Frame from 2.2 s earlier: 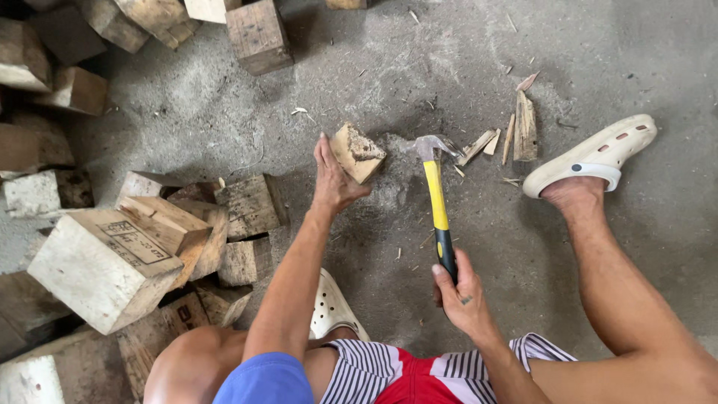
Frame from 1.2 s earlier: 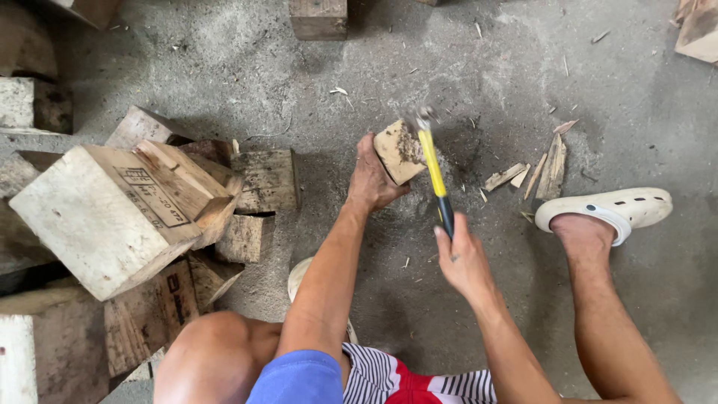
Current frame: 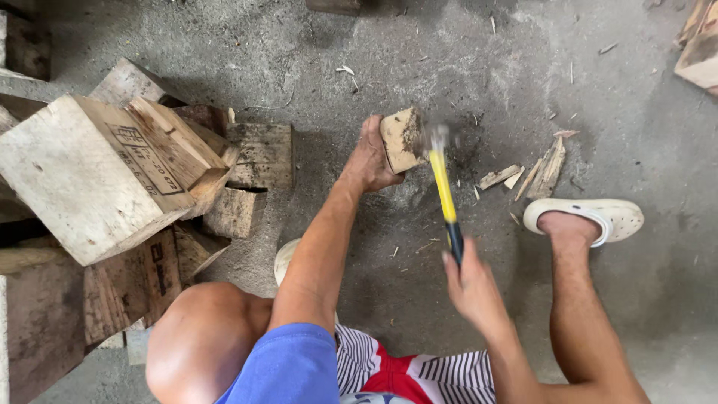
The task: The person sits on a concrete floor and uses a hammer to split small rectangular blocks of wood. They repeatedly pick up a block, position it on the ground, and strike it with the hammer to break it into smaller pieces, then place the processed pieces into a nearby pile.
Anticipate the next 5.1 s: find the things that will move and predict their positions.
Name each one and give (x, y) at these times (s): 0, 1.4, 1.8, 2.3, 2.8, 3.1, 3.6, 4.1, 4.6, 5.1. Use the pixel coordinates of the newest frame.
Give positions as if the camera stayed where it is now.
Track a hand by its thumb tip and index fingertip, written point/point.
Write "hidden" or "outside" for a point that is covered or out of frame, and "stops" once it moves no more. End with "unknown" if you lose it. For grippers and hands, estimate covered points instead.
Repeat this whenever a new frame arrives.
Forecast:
claw hammer with yellow and black handle: (445, 198) (438, 185) (444, 172) (441, 162) (441, 166) (440, 175) (441, 161) (426, 162) (429, 202) (441, 199)
right hand: (444, 249)/(455, 243) (434, 193)/(426, 201) (435, 187)/(435, 194) (437, 185)/(448, 181) (431, 188)/(445, 185) (429, 188)/(442, 187) (431, 187)/(443, 186) (424, 193)/(435, 190) (420, 211)/(430, 204) (435, 224)/(447, 222)

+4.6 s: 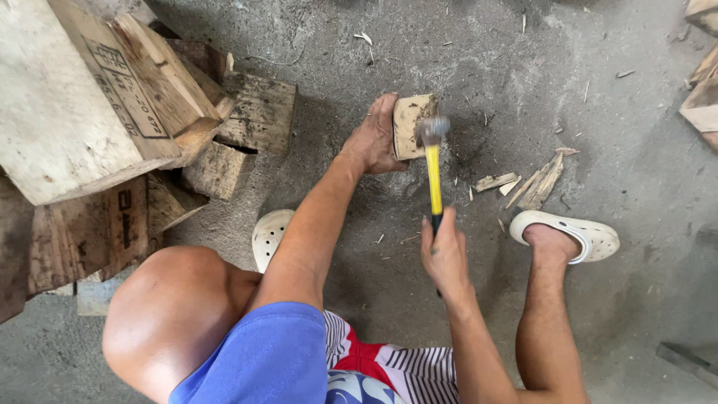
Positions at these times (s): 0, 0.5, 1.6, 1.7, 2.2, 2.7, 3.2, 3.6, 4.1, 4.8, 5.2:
claw hammer with yellow and black handle: (435, 196) (447, 195) (515, 231) (444, 221) (453, 238) (461, 242) (429, 243) (429, 234) (435, 211) (419, 214) (425, 223)
pale wood block with EPAL stamp: (413, 126) (418, 114) (421, 128) (403, 123) (456, 138) (405, 132) (425, 133) (407, 153) (402, 149) (408, 153) (412, 159)
left hand: (405, 168)/(395, 86) (412, 160)/(393, 88) (418, 159)/(458, 85) (417, 160)/(465, 90) (445, 182)/(467, 93) (371, 167)/(383, 95) (443, 159)/(417, 87) (402, 152)/(380, 105) (398, 141)/(387, 96) (412, 163)/(390, 111) (415, 173)/(391, 115)
right hand: (425, 204)/(436, 198) (435, 220)/(448, 220) (476, 239)/(482, 236) (431, 242)/(439, 241) (431, 253)/(442, 249) (446, 255)/(443, 255) (412, 258)/(424, 251) (416, 246)/(428, 239) (423, 229)/(438, 217) (406, 236)/(420, 226) (412, 236)/(423, 228)

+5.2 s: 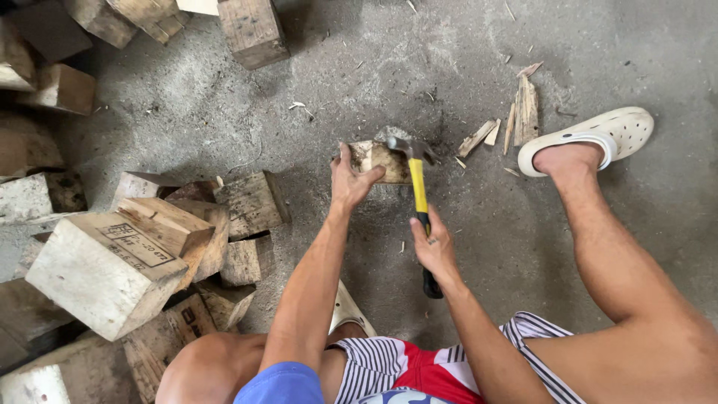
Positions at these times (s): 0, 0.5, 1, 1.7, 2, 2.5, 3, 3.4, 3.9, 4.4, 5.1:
claw hammer with yellow and black handle: (421, 204) (442, 214) (439, 228) (443, 225) (503, 190) (522, 199) (486, 219) (467, 221) (448, 239) (491, 257) (491, 257)
pale wood block with EPAL stamp: (379, 162) (385, 162) (387, 161) (387, 162) (389, 160) (383, 161) (378, 174) (382, 170) (382, 173) (397, 187) (390, 187)
left hand: (382, 172)/(339, 143) (382, 171)/(336, 145) (386, 169)/(337, 148) (388, 171)/(336, 152) (387, 169)/(333, 154) (381, 170)/(326, 156) (378, 208)/(345, 145) (363, 202)/(352, 146) (380, 192)/(345, 138) (390, 219)/(385, 155) (373, 217)/(361, 152)
right hand: (415, 221)/(424, 210) (421, 223)/(430, 209) (430, 242)/(440, 227) (428, 240)/(439, 225) (472, 221)/(488, 211) (470, 217)/(485, 213) (456, 232)/(467, 237) (436, 235)/(448, 240) (427, 252)/(435, 257) (411, 206)/(413, 184) (443, 199)/(466, 175)

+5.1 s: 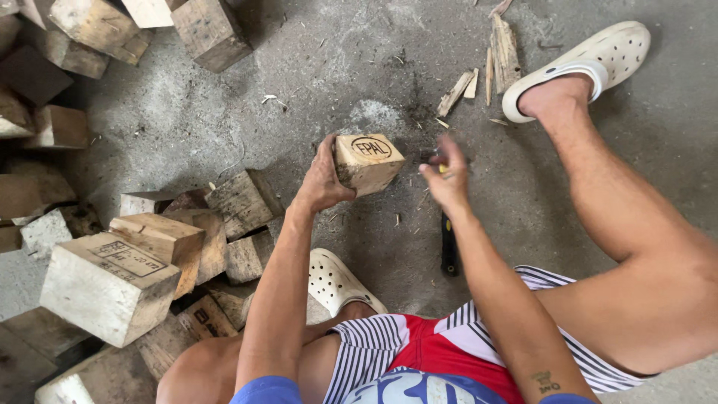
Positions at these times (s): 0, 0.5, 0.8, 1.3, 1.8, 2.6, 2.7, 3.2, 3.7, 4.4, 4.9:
pale wood block with EPAL stamp: (368, 163) (369, 166) (368, 164) (373, 175) (374, 181) (373, 179) (377, 177) (375, 178) (377, 180) (356, 174) (70, 195)
thin wood splinter: hidden hidden (405, 173) (443, 166) (481, 159) stops
left hand: (354, 195)/(331, 133) (355, 198)/(333, 134) (351, 196)/(334, 132) (354, 206)/(351, 147) (355, 204)/(369, 156) (353, 207)/(362, 155) (350, 207)/(359, 154) (349, 210)/(357, 157) (350, 211)/(358, 157) (346, 196)/(346, 136) (119, 231)/outside
right hand: (427, 166)/(446, 137) (414, 167)/(411, 169) (418, 185)/(417, 187) (436, 196)/(450, 187) (388, 164)/(389, 163) (390, 162)/(390, 163) (421, 154)/(416, 159) (386, 153)/(383, 149) (388, 157)/(384, 153) (383, 148)/(392, 142) (397, 134)/(401, 136)

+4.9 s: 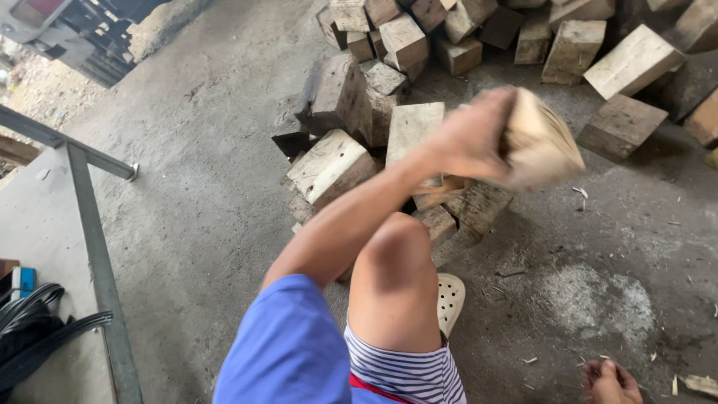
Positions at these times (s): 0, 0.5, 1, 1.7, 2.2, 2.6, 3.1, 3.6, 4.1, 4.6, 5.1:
claw hammer with yellow and black handle: hidden hidden hidden outside outside (562, 389) (540, 403) (540, 389) outside (617, 337) (609, 327)
pale wood block with EPAL stamp: (536, 140) (230, 79) (262, 113) (256, 108) hidden hidden hidden hidden hidden hidden hidden
dark gray-brown wood block: (620, 127) (620, 127) (620, 127) (620, 127) (620, 127) (620, 127) (609, 152) (609, 239) (575, 291) (584, 305) (583, 304)
left hand: (510, 175)/(511, 91) (218, 88)/(201, 106) (248, 113)/(243, 137) (246, 117)/(258, 130) (439, 47)/(442, 35) (576, 164)/(612, 128) (586, 176)/(642, 134) (591, 275)/(591, 201) (558, 329)/(555, 255) (557, 336)/(565, 264) (559, 339)/(565, 266)
right hand: (609, 353)/(605, 357) (595, 348)/(594, 352) (605, 349)/(606, 355) (611, 383)/(622, 394) (537, 396)/outside (534, 387)/(576, 390) (549, 380)/(586, 385) (519, 394)/(553, 398) outside (607, 338)/(643, 319) (596, 345)/(628, 318)

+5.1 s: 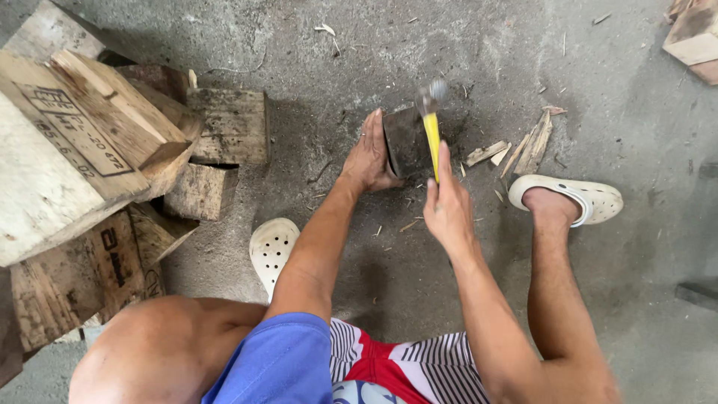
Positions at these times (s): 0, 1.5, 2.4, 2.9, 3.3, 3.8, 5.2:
claw hammer with yellow and black handle: (435, 159) (455, 193) (440, 157) (433, 182) (432, 188) (430, 221) (437, 232)
dark gray-brown wood block: (407, 143) (411, 136) (410, 141) (414, 143) (415, 143) (417, 138) (421, 139)
right hand: (435, 192)/(450, 154) (451, 204)/(466, 169) (437, 186)/(451, 150) (431, 208)/(445, 172) (427, 212)/(441, 177) (426, 221)/(438, 186) (436, 246)/(448, 213)

